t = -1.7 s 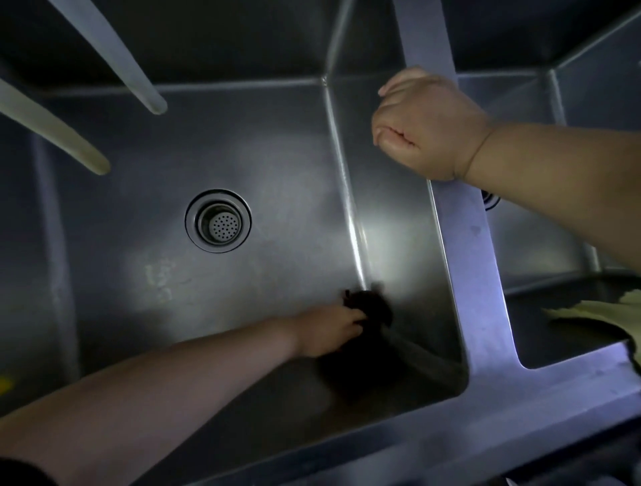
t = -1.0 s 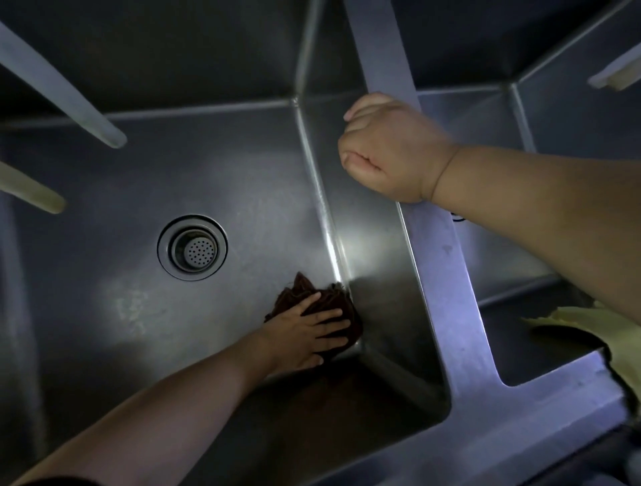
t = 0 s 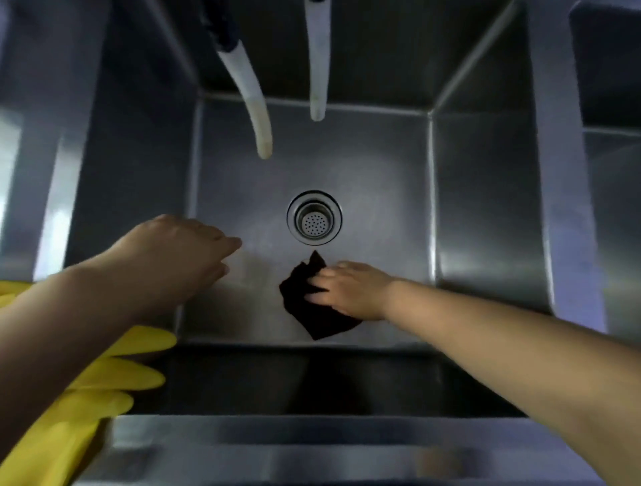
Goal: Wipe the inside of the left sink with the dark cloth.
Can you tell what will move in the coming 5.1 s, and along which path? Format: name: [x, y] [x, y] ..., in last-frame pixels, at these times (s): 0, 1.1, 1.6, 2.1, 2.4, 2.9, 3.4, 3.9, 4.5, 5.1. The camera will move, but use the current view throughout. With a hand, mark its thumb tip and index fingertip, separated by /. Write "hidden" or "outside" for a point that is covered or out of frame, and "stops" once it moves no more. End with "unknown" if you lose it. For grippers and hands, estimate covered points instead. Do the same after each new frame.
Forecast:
dark brown cloth: [319, 298] [249, 245] [266, 153] [237, 233] [233, 151] [338, 146] [323, 260] [270, 163] [232, 127] [360, 138]
left hand: [237, 263]/[256, 230] [160, 250]/[173, 232] [167, 265]/[176, 258] [184, 236]/[189, 222] [194, 253]/[198, 238] [188, 275]/[202, 252] [203, 258]/[217, 233] [203, 237]/[216, 230] [192, 222]/[212, 226] [263, 243]/[274, 231]
right hand: [328, 300]/[305, 291] [232, 278]/[216, 242] [236, 170]/[243, 137] [217, 269]/[207, 231] [210, 176]/[209, 140] [309, 160]/[321, 127] [299, 288]/[296, 246] [251, 188]/[254, 152] [210, 152]/[206, 116] [332, 153]/[342, 119]

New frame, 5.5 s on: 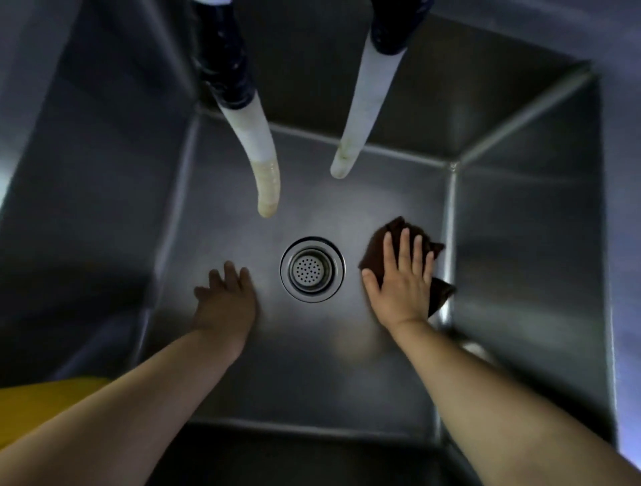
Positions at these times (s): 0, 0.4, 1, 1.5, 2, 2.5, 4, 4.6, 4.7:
dark brown cloth: [404, 266] [379, 208] [282, 249] [360, 287] [282, 193] [286, 350] [245, 194] [363, 186] [390, 198]
left hand: [228, 322]/[239, 264] [231, 332]/[239, 266] [222, 298]/[221, 261] [227, 338]/[217, 291] [188, 315]/[176, 299] [183, 320]/[181, 306] [217, 308]/[212, 265] [222, 313]/[220, 273] [223, 315]/[222, 276]
right hand: [366, 270]/[391, 237] [340, 212]/[363, 180] [256, 286]/[246, 244] [334, 326]/[334, 279] [245, 216]/[250, 178] [282, 398]/[259, 359] [208, 215]/[208, 177] [329, 191]/[335, 156] [358, 204]/[367, 170]

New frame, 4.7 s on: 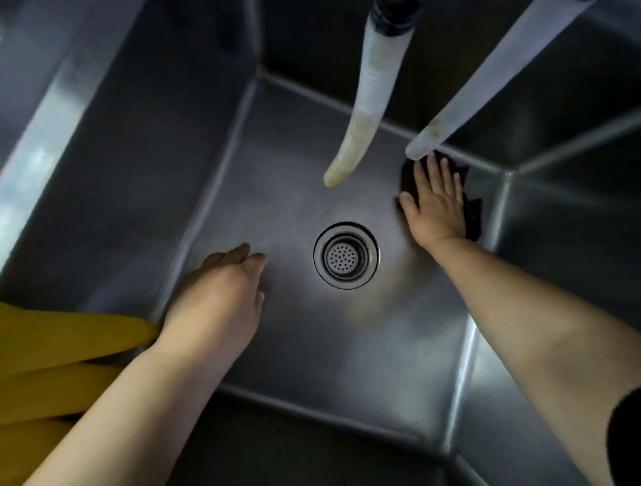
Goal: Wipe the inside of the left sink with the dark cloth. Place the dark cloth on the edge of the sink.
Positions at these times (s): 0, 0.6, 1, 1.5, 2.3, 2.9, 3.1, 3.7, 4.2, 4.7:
dark brown cloth: [439, 195] [344, 319] [335, 360] [434, 236] [423, 385] [282, 422] [255, 434] outside outside hidden
left hand: [261, 282]/[265, 243] [258, 291]/[266, 259] [261, 294]/[269, 261] [262, 291]/[271, 258] [265, 301]/[283, 274] [194, 312]/[231, 269] [211, 335]/[250, 295] [244, 365]/[289, 311] outside/[240, 370] unknown
right hand: [404, 196]/[419, 163] [297, 334]/[313, 288] [313, 403]/[293, 366] [397, 251]/[404, 211] [369, 373]/[425, 359] [276, 409]/[262, 387] [261, 429]/[236, 410] outside outside/[409, 405] unknown

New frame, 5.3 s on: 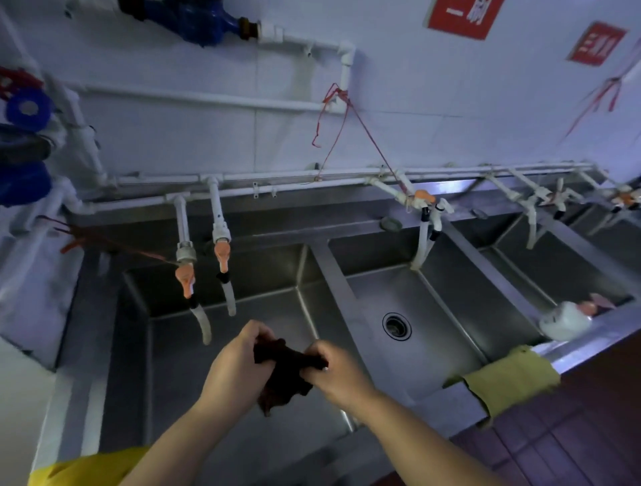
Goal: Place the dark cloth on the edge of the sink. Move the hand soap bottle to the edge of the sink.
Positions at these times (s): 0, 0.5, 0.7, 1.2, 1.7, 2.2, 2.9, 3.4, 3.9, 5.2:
dark brown cloth: [283, 373] [476, 377] [586, 395] outside outside outside outside outside outside [639, 231]
left hand: [275, 357]/[276, 344] [478, 373]/[503, 357] [586, 392]/[624, 378] outside outside outside outside outside outside outside
right hand: [301, 370]/[302, 367] [493, 389]/[487, 370] [608, 399]/[605, 388] outside outside outside outside outside outside outside

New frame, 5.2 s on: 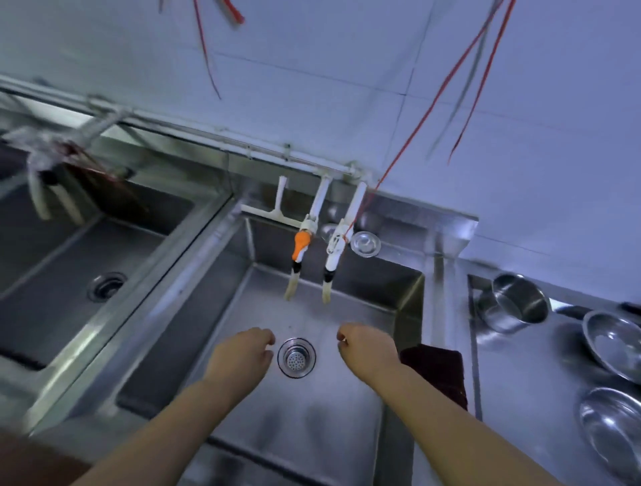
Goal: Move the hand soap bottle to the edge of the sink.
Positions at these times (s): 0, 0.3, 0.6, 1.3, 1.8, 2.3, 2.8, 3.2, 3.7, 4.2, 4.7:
white hand soap bottle with pink pump: outside outside outside outside outside outside outside outside [3, 481] outside [349, 398]
yellow cloth: outside outside outside outside outside outside outside outside outside [60, 448] [266, 329]
left hand: [269, 342]/[274, 332] [82, 383]/[95, 373] outside outside outside outside outside outside outside [106, 383]/[92, 394] [266, 303]/[267, 304]
right hand: [344, 335]/[341, 336] [207, 348]/[211, 358] outside outside outside outside outside outside outside outside [339, 378]/[351, 390]

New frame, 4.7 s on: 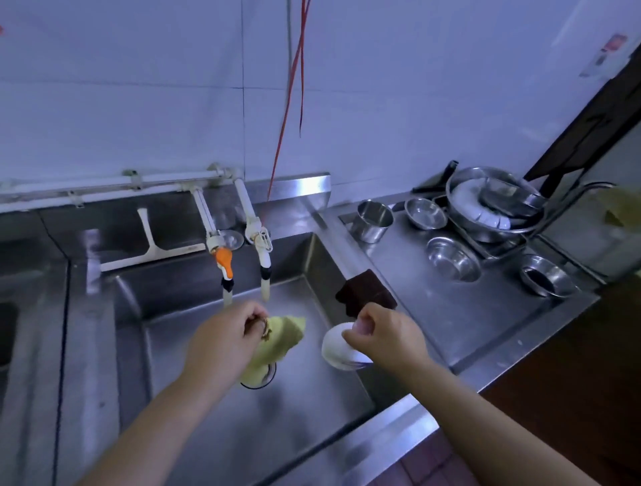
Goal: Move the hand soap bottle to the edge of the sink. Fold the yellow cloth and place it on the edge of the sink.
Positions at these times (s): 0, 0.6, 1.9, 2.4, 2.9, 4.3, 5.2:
white hand soap bottle with pink pump: [348, 345] [317, 235] [294, 213] [294, 213] [294, 213] [294, 213] hidden
yellow cloth: [270, 346] [285, 305] [301, 306] [247, 405] [183, 464] outside outside
left hand: [260, 324]/[265, 323] [281, 278]/[291, 270] [298, 280]/[314, 268] [185, 415]/[204, 407] outside outside outside
right hand: [349, 331]/[363, 332] [316, 219]/[325, 216] [316, 253]/[311, 255] [298, 361]/[298, 364] [263, 376]/[249, 382] outside outside

